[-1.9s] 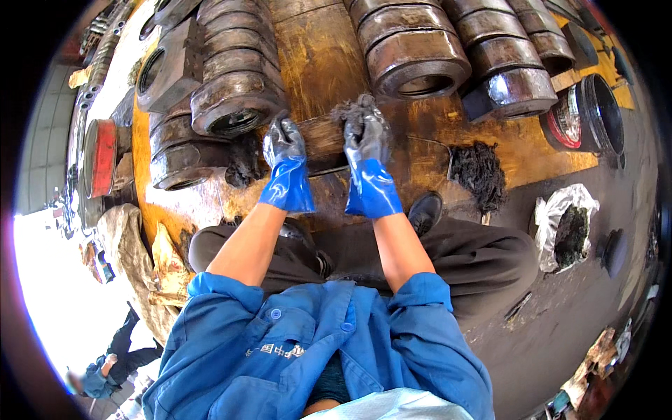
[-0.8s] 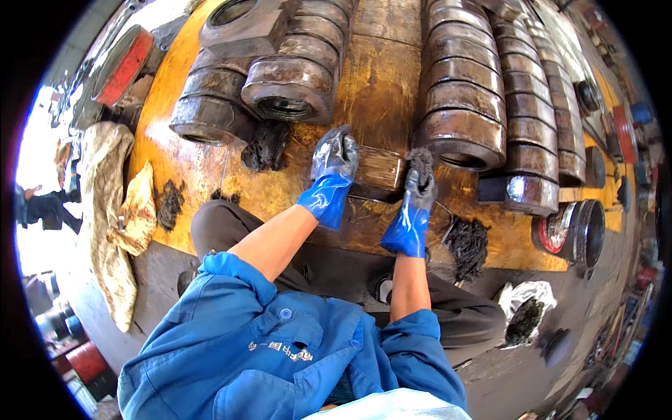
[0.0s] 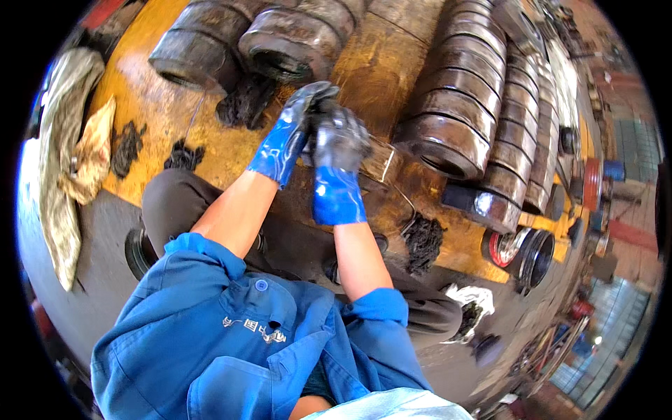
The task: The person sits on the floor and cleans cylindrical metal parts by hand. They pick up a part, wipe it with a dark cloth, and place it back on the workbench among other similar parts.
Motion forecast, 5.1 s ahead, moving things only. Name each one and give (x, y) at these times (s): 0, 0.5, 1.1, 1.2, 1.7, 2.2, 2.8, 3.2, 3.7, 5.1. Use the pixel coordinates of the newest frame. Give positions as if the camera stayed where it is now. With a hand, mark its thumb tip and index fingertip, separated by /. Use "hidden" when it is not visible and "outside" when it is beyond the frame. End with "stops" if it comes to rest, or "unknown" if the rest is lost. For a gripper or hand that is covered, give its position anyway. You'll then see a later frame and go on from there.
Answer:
oily polygonal metal ring part: (370, 160) (341, 151) (336, 148) (342, 153) (365, 153) (336, 173) (350, 165) (353, 162) (336, 150) (333, 148)
small dark stringy rag: (328, 118) (382, 148) (366, 149) (377, 154) (293, 131) (332, 145) (339, 137) (343, 148) (308, 126) (301, 124)
left hand: (309, 86)/(323, 83) (289, 93)/(306, 85) (275, 111)/(292, 104) (277, 112)/(294, 105) (269, 106)/(291, 98) (347, 104)/(351, 101) (324, 113)/(314, 101) (348, 126)/(337, 108) (310, 115)/(317, 113) (304, 117)/(311, 119)
right hand: (324, 126)/(325, 113) (374, 152)/(379, 140) (363, 169)/(369, 155) (370, 171)/(376, 157) (299, 145)/(298, 127) (380, 140)/(375, 116) (374, 151)/(380, 136) (383, 145)/(382, 133) (380, 140)/(382, 131) (379, 140)/(382, 133)

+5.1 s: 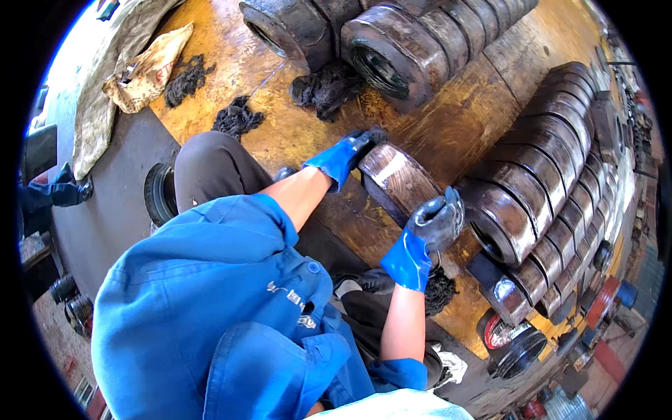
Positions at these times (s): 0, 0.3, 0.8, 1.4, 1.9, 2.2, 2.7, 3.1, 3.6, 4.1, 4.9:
oily polygonal metal ring part: (399, 184) (413, 194) (401, 187) (412, 193) (400, 184) (401, 184) (403, 186) (401, 184) (409, 199) (401, 186) (418, 204)
small dark stringy rag: (375, 136) (421, 153) (379, 136) (411, 155) (377, 135) (374, 136) (374, 136) (371, 135) (406, 168) (381, 131) (422, 166)
left hand: (381, 132)/(387, 136) (420, 153)/(428, 150) (384, 136)/(389, 135) (405, 154)/(414, 143) (386, 130)/(388, 133) (383, 132)/(386, 140) (375, 133)/(378, 138) (376, 131)/(380, 138) (401, 172)/(416, 158) (378, 129)/(386, 120) (418, 158)/(427, 145)

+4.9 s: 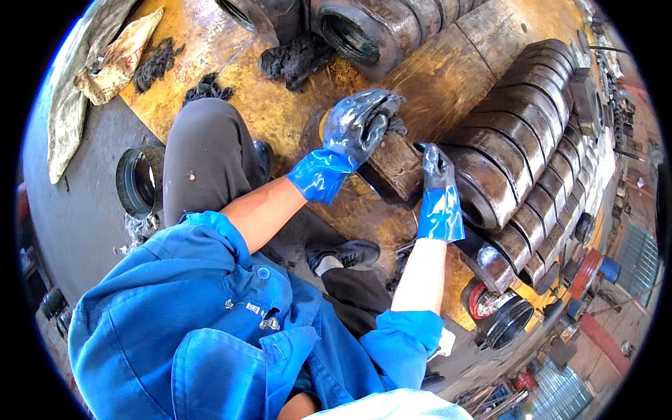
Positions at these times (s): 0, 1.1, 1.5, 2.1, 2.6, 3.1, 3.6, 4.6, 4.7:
oily polygonal metal ring part: (391, 166) (378, 135) (393, 154) (388, 154) (382, 151) (383, 154) (384, 153) (382, 145) (384, 147)
small dark stringy rag: (393, 124) (385, 148) (383, 124) (378, 100) (357, 98) (359, 107) (352, 118) (351, 203) (357, 207)
left hand: (388, 116)/(397, 102) (381, 146)/(383, 123) (373, 128)/(379, 112) (371, 109)/(382, 91) (358, 94)/(364, 92) (355, 115)/(357, 107) (351, 128)/(357, 121) (341, 189)/(351, 193) (346, 195)/(354, 204)
right hand: (429, 147)/(420, 147) (430, 166)/(421, 155) (429, 168)/(425, 163) (430, 167)/(424, 162) (430, 166)/(424, 158) (433, 171)/(426, 165) (433, 171)/(428, 165) (426, 158)/(415, 157) (427, 160)/(415, 161)

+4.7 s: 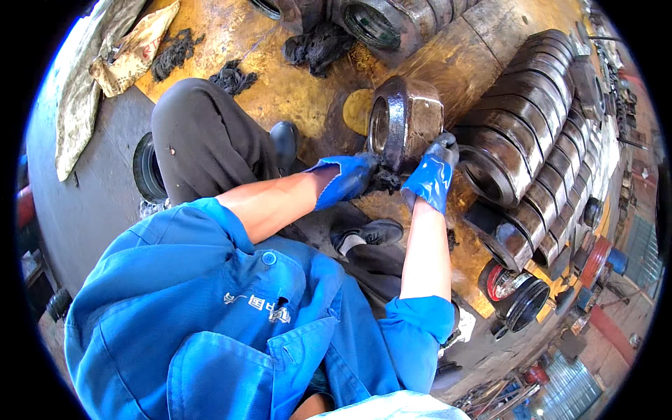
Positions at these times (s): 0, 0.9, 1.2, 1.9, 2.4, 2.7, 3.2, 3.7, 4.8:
small dark stringy rag: (384, 178) (405, 137) (399, 162) (388, 178) (371, 181) (363, 167) (363, 108) (360, 154) (374, 173)
left hand: (373, 167)/(381, 175) (395, 146)/(398, 119) (397, 169)/(405, 152) (385, 172)/(396, 175) (371, 180)/(376, 181) (355, 147)/(364, 148) (360, 103)/(369, 104) (366, 131)/(374, 132) (389, 174)/(389, 179)

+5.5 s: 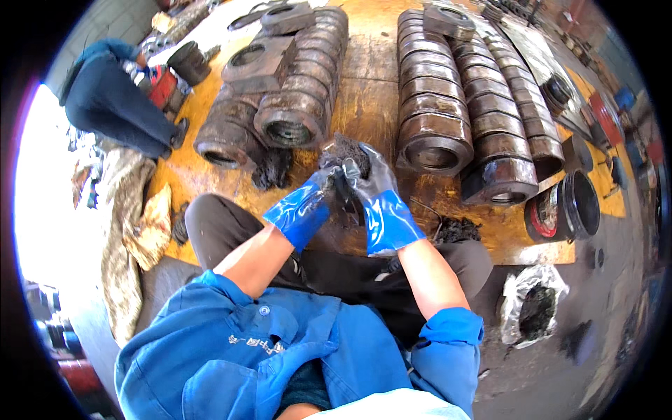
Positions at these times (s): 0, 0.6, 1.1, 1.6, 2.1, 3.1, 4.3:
small dark stringy rag: (344, 157) (383, 146) (378, 159) (421, 154) (540, 165) (458, 200) (458, 200)
left hand: (353, 181)/(359, 179) (324, 121)/(345, 112) (348, 129)/(340, 116) (396, 166)/(399, 152) (369, 153)/(365, 137) (352, 166)/(355, 151) unknown
right hand: (356, 156)/(359, 146) (388, 137)/(379, 134) (364, 158)/(356, 153) (417, 150)/(417, 140) (535, 158)/(541, 151) (378, 195)/(376, 191) (347, 163)/(347, 159)

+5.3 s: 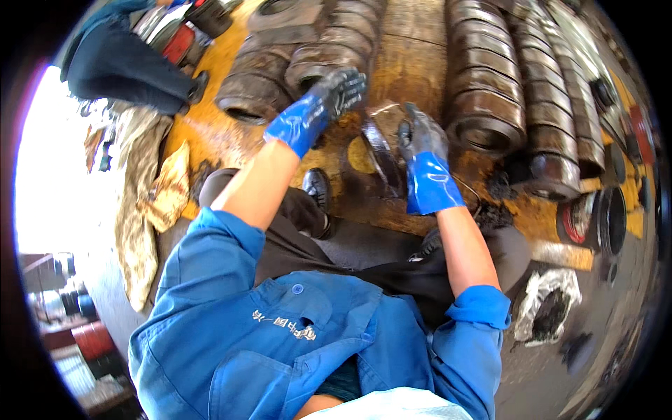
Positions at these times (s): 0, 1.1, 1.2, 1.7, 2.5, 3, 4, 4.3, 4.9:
oily polygonal metal ring part: (391, 145) (383, 123) (385, 124) (395, 148) (389, 162) (389, 137) (386, 131) (391, 136) (378, 165)
large dark stringy rag: hidden (307, 130) (311, 121) (367, 81) (410, 132) (431, 159) (418, 169) (416, 162) (374, 112)
left hand: (342, 73)/(357, 73) (309, 114)/(310, 107) (297, 102)/(302, 104) (356, 67)/(365, 57) (382, 91)/(389, 88) (437, 158)/(444, 131) (419, 152)/(423, 134) (416, 146)/(417, 125) (358, 102)/(364, 100)
right hand: (406, 122)/(410, 107) (390, 136)/(397, 119) (390, 134)/(397, 120) (423, 124)/(427, 113) (443, 155)/(449, 137) (417, 167)/(428, 156) (492, 101)/(503, 91) (490, 103)/(500, 98) (489, 96)/(496, 90)

